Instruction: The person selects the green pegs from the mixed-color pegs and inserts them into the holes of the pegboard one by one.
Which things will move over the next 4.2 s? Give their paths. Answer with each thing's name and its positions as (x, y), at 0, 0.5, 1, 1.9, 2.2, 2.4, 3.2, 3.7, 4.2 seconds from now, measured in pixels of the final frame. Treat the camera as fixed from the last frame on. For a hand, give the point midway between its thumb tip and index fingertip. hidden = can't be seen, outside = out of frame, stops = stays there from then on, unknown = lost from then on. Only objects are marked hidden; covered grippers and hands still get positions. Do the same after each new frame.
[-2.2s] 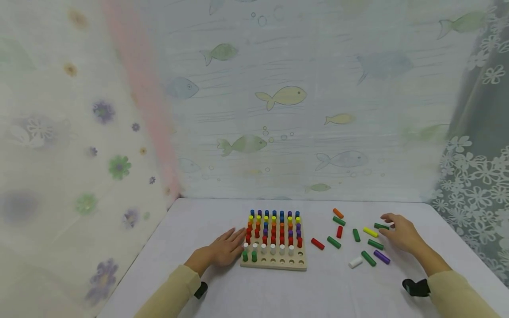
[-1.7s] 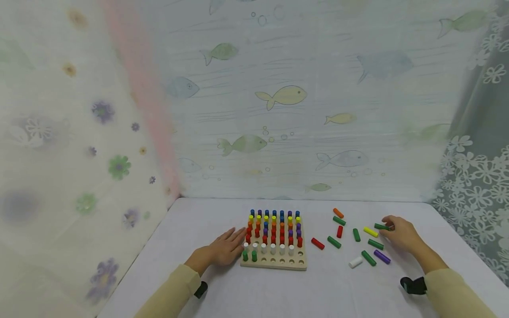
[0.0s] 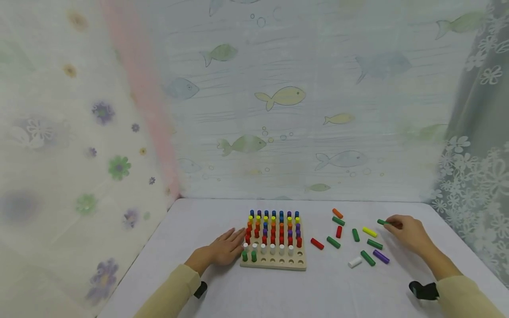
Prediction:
green peg: (383, 223) (382, 221) (377, 221) (361, 227) (354, 229) (350, 230) (333, 232) (323, 235) (316, 237)
right hand: (383, 225) (379, 223) (374, 222) (358, 228) (350, 229) (345, 230) (328, 233) (319, 235) (313, 237)

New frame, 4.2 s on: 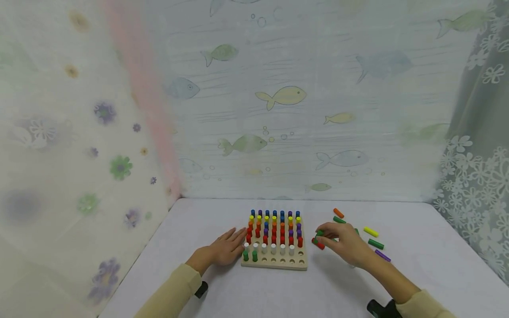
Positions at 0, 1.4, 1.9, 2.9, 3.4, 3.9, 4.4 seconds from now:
green peg: (317, 237) (297, 247) (288, 250) (269, 254) (267, 254) stops
right hand: (314, 237) (291, 246) (283, 249) (264, 254) (261, 256) stops

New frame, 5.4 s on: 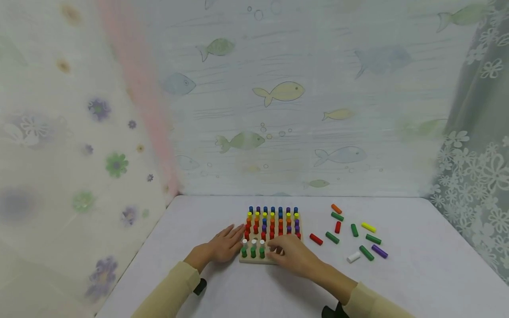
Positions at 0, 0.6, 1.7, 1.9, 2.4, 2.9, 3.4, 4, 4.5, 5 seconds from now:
green peg: (354, 230) (354, 230) (354, 230) (354, 230) (354, 230) (353, 229) (350, 228) (351, 228) (349, 225) (343, 223)
right hand: (264, 251) (287, 242) (333, 229) (339, 229) (350, 227) (352, 227) (350, 229) (349, 229) (349, 227) (342, 226)

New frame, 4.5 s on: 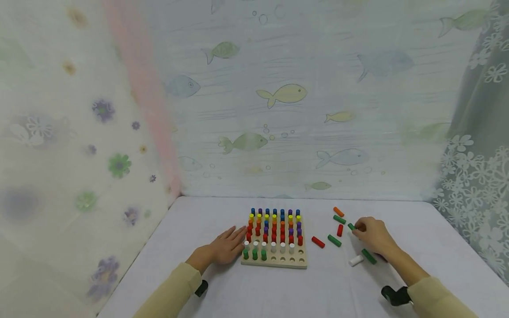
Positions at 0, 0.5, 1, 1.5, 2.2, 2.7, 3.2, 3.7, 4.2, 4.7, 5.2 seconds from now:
green peg: (352, 228) (346, 225) (337, 229) (322, 234) (303, 243) (294, 246) (286, 249) (281, 252) (275, 253) stops
right hand: (352, 230) (345, 229) (335, 231) (320, 235) (299, 243) (290, 244) (282, 248) (275, 252) (270, 254) stops

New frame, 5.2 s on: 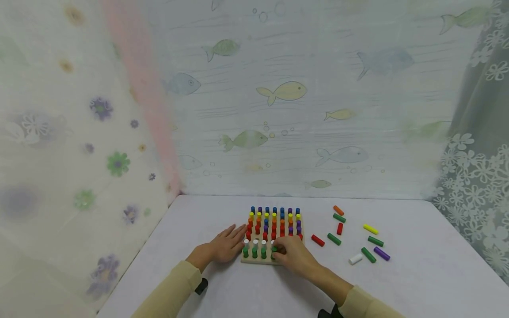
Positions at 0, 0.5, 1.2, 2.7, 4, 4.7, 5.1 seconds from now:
right hand: (268, 254) (267, 255) (283, 250) (367, 234) (375, 240) stops

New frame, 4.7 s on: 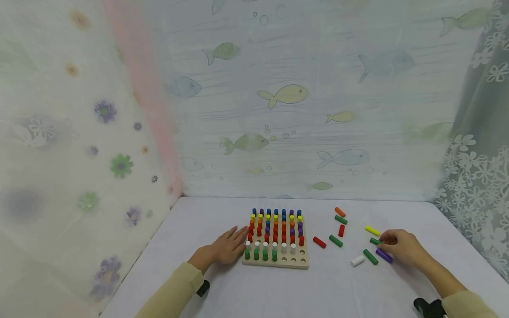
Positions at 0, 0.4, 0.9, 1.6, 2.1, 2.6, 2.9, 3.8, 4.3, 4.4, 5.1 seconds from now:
green peg: (377, 242) (377, 241) (379, 238) (363, 240) (352, 245) (343, 247) (334, 247) (308, 249) (299, 252) (297, 253) (289, 254)
right hand: (376, 243) (375, 244) (377, 241) (361, 244) (349, 246) (338, 249) (329, 248) (304, 248) (296, 251) (293, 252) (285, 253)

